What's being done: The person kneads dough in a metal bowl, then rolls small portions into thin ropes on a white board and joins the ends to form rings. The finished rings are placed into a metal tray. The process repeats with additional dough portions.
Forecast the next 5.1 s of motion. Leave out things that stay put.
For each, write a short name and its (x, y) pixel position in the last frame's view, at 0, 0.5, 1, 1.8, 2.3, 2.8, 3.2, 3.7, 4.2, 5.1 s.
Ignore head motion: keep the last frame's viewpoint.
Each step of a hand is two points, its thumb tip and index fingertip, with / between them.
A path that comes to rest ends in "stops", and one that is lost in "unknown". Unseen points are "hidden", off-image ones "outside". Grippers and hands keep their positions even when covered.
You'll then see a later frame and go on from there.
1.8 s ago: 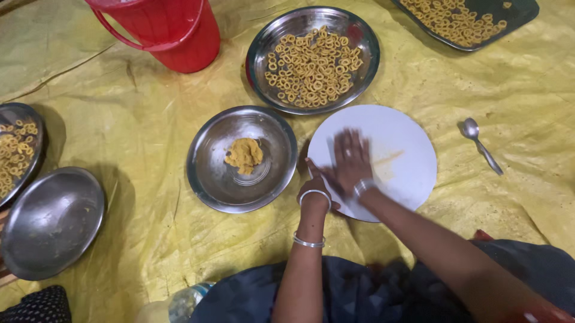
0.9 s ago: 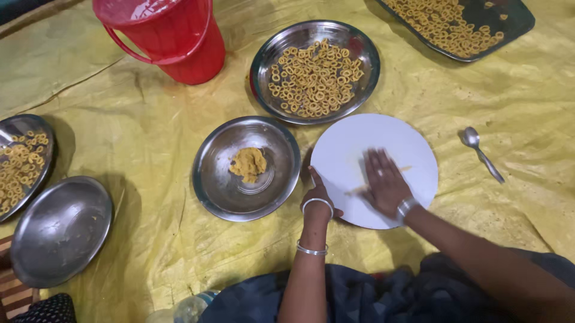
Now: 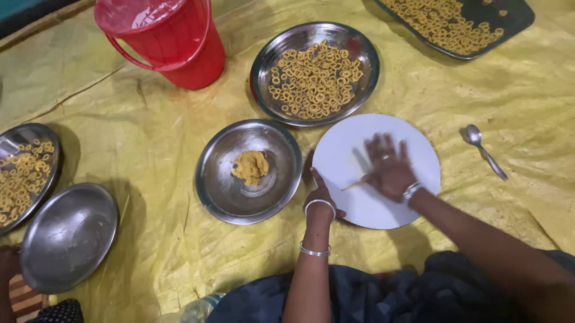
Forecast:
thin yellow dough rope: (370, 179) (366, 159) (363, 168) (374, 170) (374, 180) (367, 160) (364, 171) (369, 164) (366, 164) (367, 169)
left hand: (344, 216)/(307, 169) (344, 215)/(303, 169) (345, 215)/(304, 170) (337, 204)/(311, 172) (327, 195)/(309, 169) (328, 201)/(309, 169) (334, 211)/(305, 169) (334, 211)/(307, 169) (332, 209)/(305, 170) (324, 202)/(304, 166)
right hand: (363, 178)/(368, 143) (357, 138)/(370, 109) (359, 150)/(374, 120) (378, 149)/(393, 120) (379, 176)/(387, 143) (365, 137)/(381, 109) (366, 157)/(374, 130) (334, 153)/(350, 123) (330, 200)/(330, 164) (333, 209)/(329, 172)

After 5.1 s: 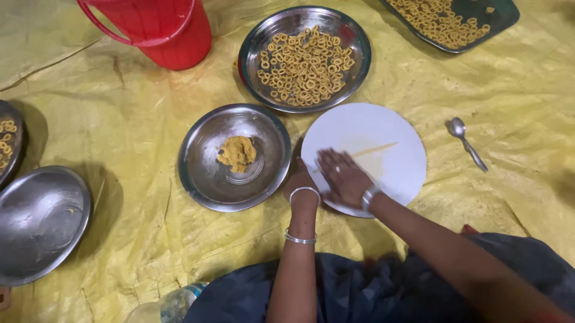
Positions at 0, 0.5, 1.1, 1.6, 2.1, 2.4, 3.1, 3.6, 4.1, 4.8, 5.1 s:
thin yellow dough rope: (358, 154) (357, 156) (357, 168) (354, 151) (350, 150) (351, 146) (353, 140) (361, 160) (351, 157) (353, 158) (358, 167)
left hand: (314, 188)/(294, 152) (322, 199)/(295, 156) (321, 199)/(293, 155) (322, 199)/(294, 156) (322, 198)/(294, 155) (321, 200)/(293, 156) (321, 199)/(294, 158) (323, 198)/(305, 187) stops
right hand: (323, 195)/(319, 158) (337, 169)/(343, 137) (353, 198)/(357, 155) (339, 150)/(349, 117) (350, 144)/(357, 110) (346, 139)/(355, 107) (357, 117)/(374, 85) (339, 158)/(353, 121) (319, 151)/(333, 116) (323, 149)/(343, 119) (359, 146)/(379, 117)

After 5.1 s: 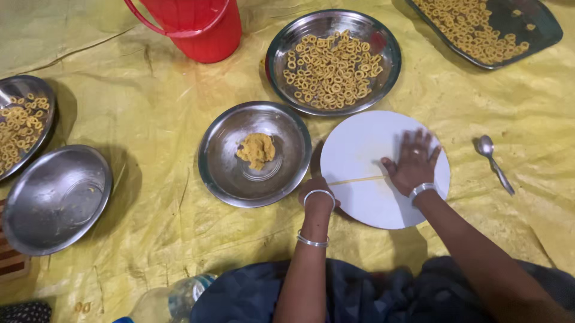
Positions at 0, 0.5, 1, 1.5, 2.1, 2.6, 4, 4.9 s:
thin yellow dough rope: (379, 178) (380, 176) (375, 170) (383, 194) (377, 167) (380, 181) (378, 173) (396, 169)
left hand: (339, 205)/(322, 191) (341, 205)/(323, 190) (307, 183)/(304, 184) (294, 166)/(295, 171) (294, 163)/(294, 166) (298, 163)/(298, 165) (346, 190)/(335, 192) (366, 173)/(366, 156)
right hand: (383, 157)/(407, 130) (384, 154)/(411, 128) (320, 157)/(341, 125) (326, 214)/(328, 174) (360, 139)/(375, 118) (393, 167)/(413, 140) (381, 180)/(396, 147) (433, 168)/(431, 167)

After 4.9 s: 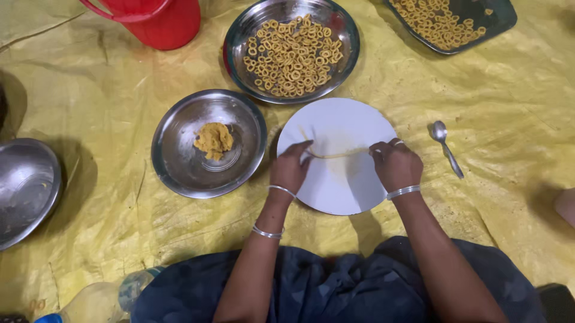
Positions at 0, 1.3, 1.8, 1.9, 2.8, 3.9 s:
thin yellow dough rope: (340, 155) (315, 152) stops
left hand: (309, 159)/(309, 143) (326, 159)/(324, 148) (327, 167)/(323, 146) (324, 164)/(321, 144) (328, 164)/(326, 150) (331, 173)/(325, 144)
right hand: (375, 153)/(374, 153) (337, 167)/(338, 160) (335, 170)/(335, 163) (337, 172)/(334, 164) (335, 170)/(337, 163) (338, 171)/(331, 160)

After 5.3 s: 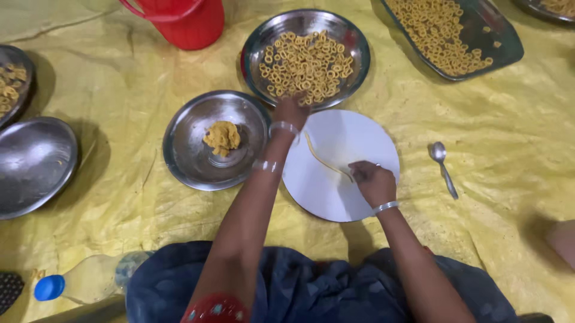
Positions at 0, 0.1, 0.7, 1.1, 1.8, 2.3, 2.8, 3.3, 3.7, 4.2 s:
left hand: (310, 110)/(305, 94) (310, 140)/(309, 133) (317, 167)/(324, 167) (329, 170)/(331, 165) (328, 169)/(329, 161) (329, 170)/(330, 157) (331, 173)/(334, 161) (329, 175)/(329, 166) (331, 178)/(313, 152) (330, 179)/(319, 157)
right hand: (351, 169)/(351, 165) (347, 177)/(351, 169) (344, 179)/(347, 174) (345, 173)/(345, 165) (343, 173)/(344, 166) (336, 175)/(341, 162) (337, 175)/(341, 163) (335, 174)/(339, 164) (346, 178)/(332, 167) (350, 168)/(345, 165)

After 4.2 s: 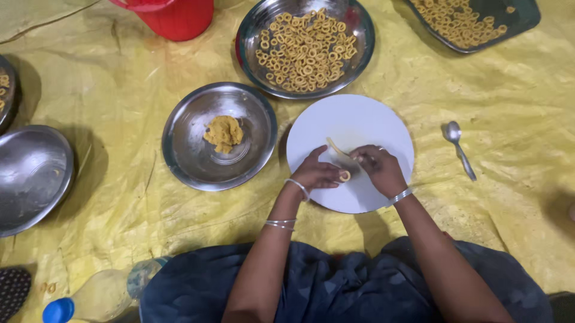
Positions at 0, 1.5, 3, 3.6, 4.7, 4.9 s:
thin yellow dough rope: (340, 151) (339, 157) (350, 167) (357, 175) (351, 162) (347, 160)
left hand: (338, 171)/(324, 147) (333, 166)/(340, 161) (346, 172)/(329, 144) (342, 177)/(333, 150) (325, 171)/(324, 165) (340, 174)/(342, 178)
right hand: (359, 157)/(354, 154) (349, 169)/(346, 160) (352, 167)/(349, 162) (357, 173)/(355, 172) (358, 163)/(353, 151) (357, 157)/(356, 151)

